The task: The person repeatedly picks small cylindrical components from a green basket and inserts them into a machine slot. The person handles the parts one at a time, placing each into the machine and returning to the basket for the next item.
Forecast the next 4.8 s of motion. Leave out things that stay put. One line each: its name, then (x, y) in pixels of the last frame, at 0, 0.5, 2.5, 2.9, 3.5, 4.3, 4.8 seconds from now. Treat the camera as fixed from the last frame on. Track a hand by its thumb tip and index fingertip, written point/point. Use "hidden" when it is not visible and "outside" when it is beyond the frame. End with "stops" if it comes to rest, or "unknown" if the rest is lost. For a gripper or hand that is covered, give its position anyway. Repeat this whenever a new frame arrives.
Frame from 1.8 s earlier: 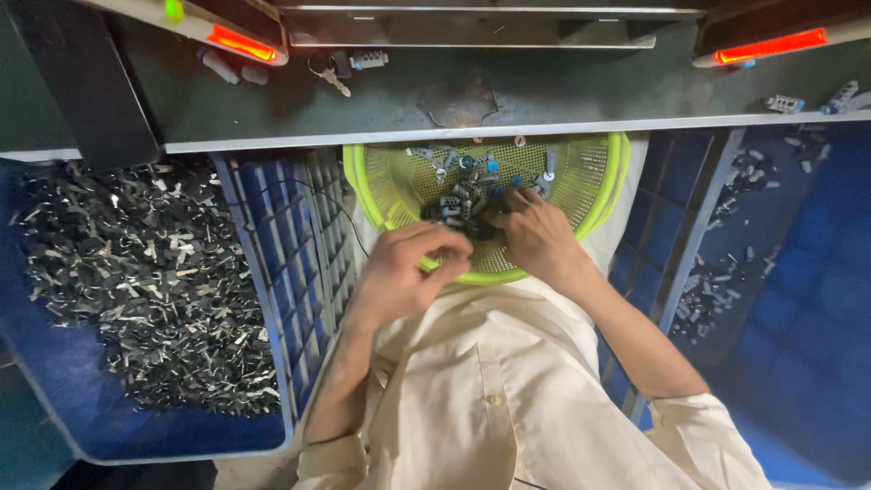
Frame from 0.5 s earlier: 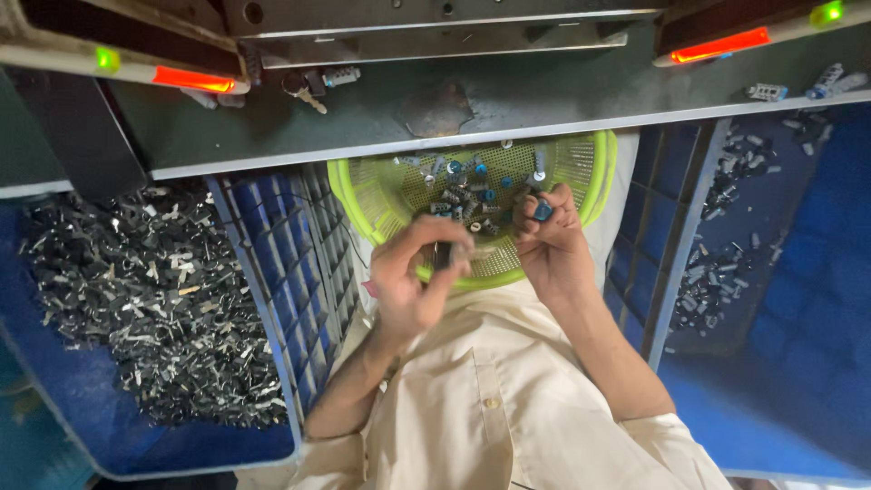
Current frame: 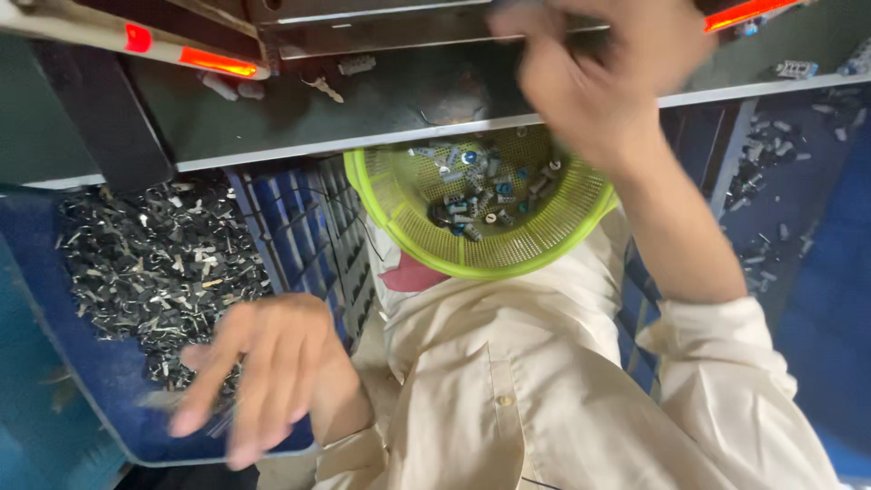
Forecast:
grey lock cylinder with blue end: (514, 19) hidden hidden hidden outside hidden hidden
grey lock cylinder with blue end: hidden hidden (447, 221) (441, 215) (494, 215) outside outside
black-headed key: hidden hidden (421, 224) (416, 218) (470, 240) hidden hidden
left hand: (356, 272)/(359, 278) (450, 218)/(448, 200) (441, 225)/(427, 215) (435, 219)/(423, 210) (460, 238)/(464, 239) (462, 191)/(454, 150) (564, 121)/(564, 97)
right hand: (536, 23)/(560, 21) (559, 36)/(539, 28) unknown

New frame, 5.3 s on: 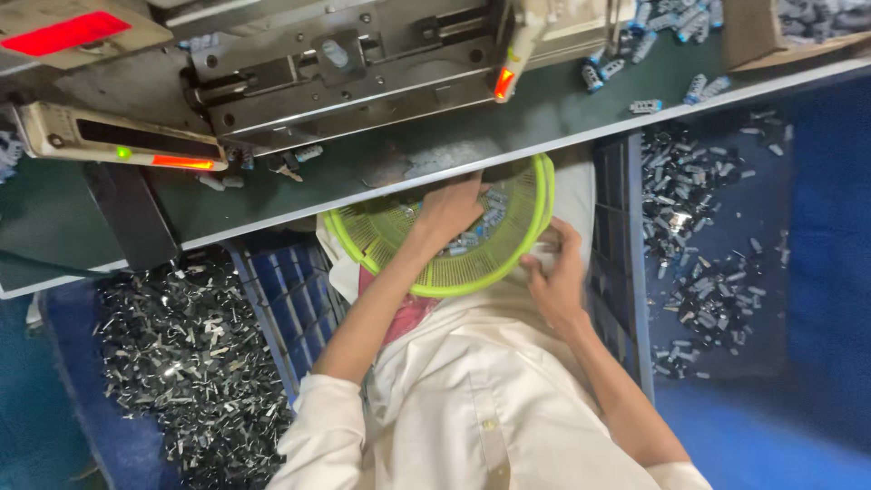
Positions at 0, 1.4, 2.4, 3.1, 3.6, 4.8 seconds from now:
handful of grey lock cylinders: hidden hidden hidden hidden (493, 229) (489, 268)
small bunch of grey lock cylinders: hidden hidden hidden hidden (427, 240) (452, 237)
left hand: (481, 199)/(484, 170) (433, 264)/(440, 244) (442, 278)/(438, 272) (445, 262)/(439, 256) (423, 221)/(438, 216) (452, 240)/(455, 229)
right hand: (527, 254)/(551, 224) (475, 275)/(467, 227) (458, 291)/(455, 268) (457, 281)/(463, 264) (504, 202)/(481, 207) (485, 269)/(478, 267)

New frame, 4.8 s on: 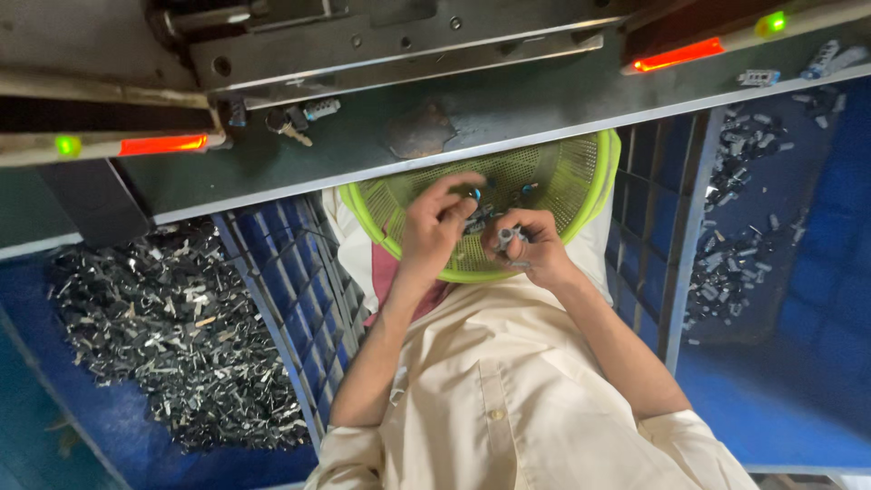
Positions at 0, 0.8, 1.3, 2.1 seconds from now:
handful of grey lock cylinders: (512, 240) (539, 206) (539, 209) (539, 215)
left hand: (470, 205)/(474, 192) (464, 212)/(462, 214) (475, 212)/(468, 208) (473, 240)/(469, 225)
right hand: (508, 242)/(499, 238) (522, 210)/(527, 200) (515, 217)/(523, 218) (518, 227)/(529, 216)

